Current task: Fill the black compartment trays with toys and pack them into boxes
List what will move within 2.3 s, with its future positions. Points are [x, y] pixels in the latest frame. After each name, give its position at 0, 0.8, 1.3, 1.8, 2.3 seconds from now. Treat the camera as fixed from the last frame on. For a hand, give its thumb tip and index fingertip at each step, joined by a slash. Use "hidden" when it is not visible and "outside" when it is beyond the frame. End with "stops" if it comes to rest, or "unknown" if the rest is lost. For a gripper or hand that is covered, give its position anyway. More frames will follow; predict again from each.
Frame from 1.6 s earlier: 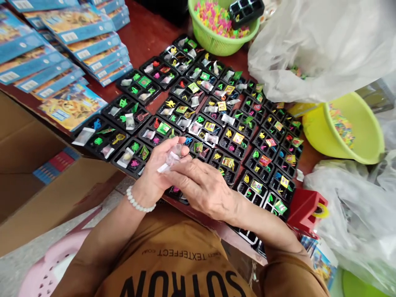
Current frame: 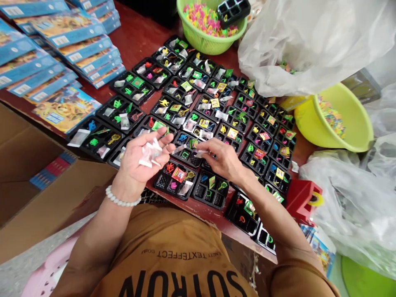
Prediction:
bunch of small clear packets: [150, 153] [160, 163] [125, 150] [180, 152] [226, 179]
small clear packet: [202, 153] [199, 157] stops
left hand: [159, 135]/[166, 128] [166, 148]/[173, 136] [128, 131]/[130, 114] [181, 149]/[187, 142] [229, 181]/[227, 179]
right hand: [203, 152]/[194, 148] [181, 160]/[172, 157] [166, 180]/[159, 183] [175, 167]/[162, 164] [231, 179]/[226, 176]

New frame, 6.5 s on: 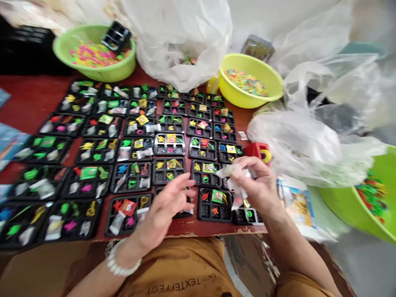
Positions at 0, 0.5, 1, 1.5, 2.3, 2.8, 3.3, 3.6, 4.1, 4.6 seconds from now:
bunch of small clear packets: [235, 183] [196, 181] [162, 178] [165, 192] [125, 167] [115, 167] [97, 166] [91, 167] [94, 169] [109, 175]
left hand: [183, 191]/[187, 177] [156, 159]/[154, 164] [160, 162]/[159, 165] [161, 157]/[163, 177] [129, 153]/[120, 163] [120, 154]/[107, 165] [104, 152]/[91, 166] [96, 154]/[82, 166] [99, 155]/[85, 167] [118, 160]/[111, 168]
right hand: [228, 171]/[234, 170] [145, 179]/[148, 175] [158, 165]/[150, 162] [159, 171]/[156, 170] [167, 150]/[164, 145] [182, 125]/[181, 132] [148, 166]/[147, 164] [141, 175]/[147, 161] [155, 136]/[148, 134] [130, 147]/[130, 143]

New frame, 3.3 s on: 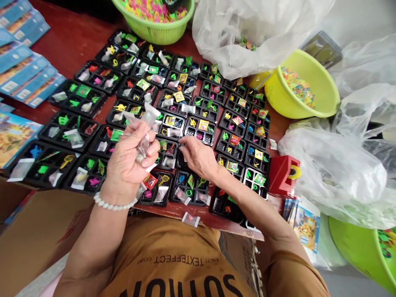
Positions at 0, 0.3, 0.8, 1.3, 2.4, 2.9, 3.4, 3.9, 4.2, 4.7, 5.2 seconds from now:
bunch of small clear packets: [144, 132] [137, 131] [140, 133] [156, 145] [175, 147] [164, 149] [160, 149] [157, 147] [154, 146] [144, 144] [142, 146]
left hand: [153, 118]/[140, 130] [143, 118]/[132, 128] [148, 120]/[133, 129] [172, 132]/[155, 138] [189, 148]/[185, 152] [176, 141]/[175, 141] [170, 139]/[170, 140] [170, 137]/[168, 138] [167, 136]/[165, 138] [156, 125]/[152, 130] [141, 135]/[145, 125]
right hand: [179, 147]/[178, 143] [170, 153]/[177, 141] [193, 117]/[186, 113] [178, 121]/[174, 117] [171, 153]/[169, 145] [207, 103]/[205, 103] [191, 99]/[190, 98] [199, 103]/[198, 97] [188, 118]/[183, 107] [183, 104]/[183, 101] [179, 105]/[178, 103]

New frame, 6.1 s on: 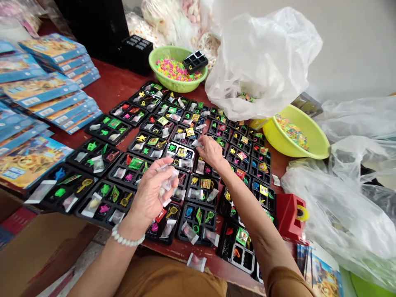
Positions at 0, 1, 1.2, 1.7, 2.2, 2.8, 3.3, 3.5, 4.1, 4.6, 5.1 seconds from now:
bunch of small clear packets: [167, 183] [164, 183] [171, 182] [177, 182] [175, 184] [184, 183] [174, 186] [173, 174] [178, 168] [168, 161] [154, 159]
small clear packet: hidden hidden hidden [207, 159] [226, 149] [223, 148] stops
small clear packet: hidden hidden hidden hidden hidden [192, 178] [217, 126] stops
left hand: [178, 169]/[171, 160] [174, 173]/[170, 159] [182, 172]/[175, 160] [187, 170]/[183, 162] [184, 180]/[182, 162] [202, 185]/[188, 162] [181, 169]/[183, 160] [176, 161]/[180, 152] [179, 162]/[183, 151] [169, 161]/[170, 148] [154, 159]/[154, 147]
right hand: [200, 147]/[197, 142] [186, 143]/[187, 140] [169, 184]/[170, 169] [212, 155]/[207, 154] [230, 148]/[227, 146] [183, 180]/[185, 182] [220, 122]/[218, 122] [216, 124]/[216, 121] [178, 177]/[172, 172] [232, 129]/[225, 129] [229, 122]/[226, 122]

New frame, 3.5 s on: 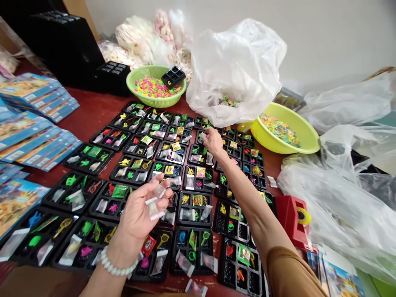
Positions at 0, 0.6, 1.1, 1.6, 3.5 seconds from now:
bunch of small clear packets: [157, 201] [163, 192] [150, 187] [134, 188] [170, 172]
left hand: [159, 185]/[162, 175] [164, 185]/[167, 172] [152, 186]/[151, 173] [135, 187]/[134, 174] [166, 177]/[161, 168]
right hand: [202, 135]/[202, 132] [161, 203]/[156, 198] [216, 139]/[210, 140] [215, 130]/[212, 131] [169, 167]/[167, 166]

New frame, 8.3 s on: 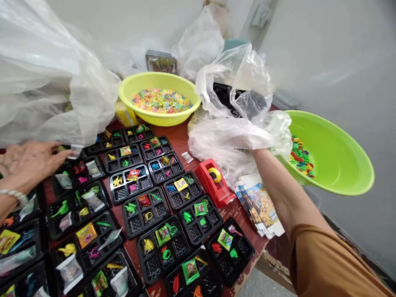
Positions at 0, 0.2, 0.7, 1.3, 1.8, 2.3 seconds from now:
bunch of small clear packets: hidden hidden hidden [260, 185] outside outside

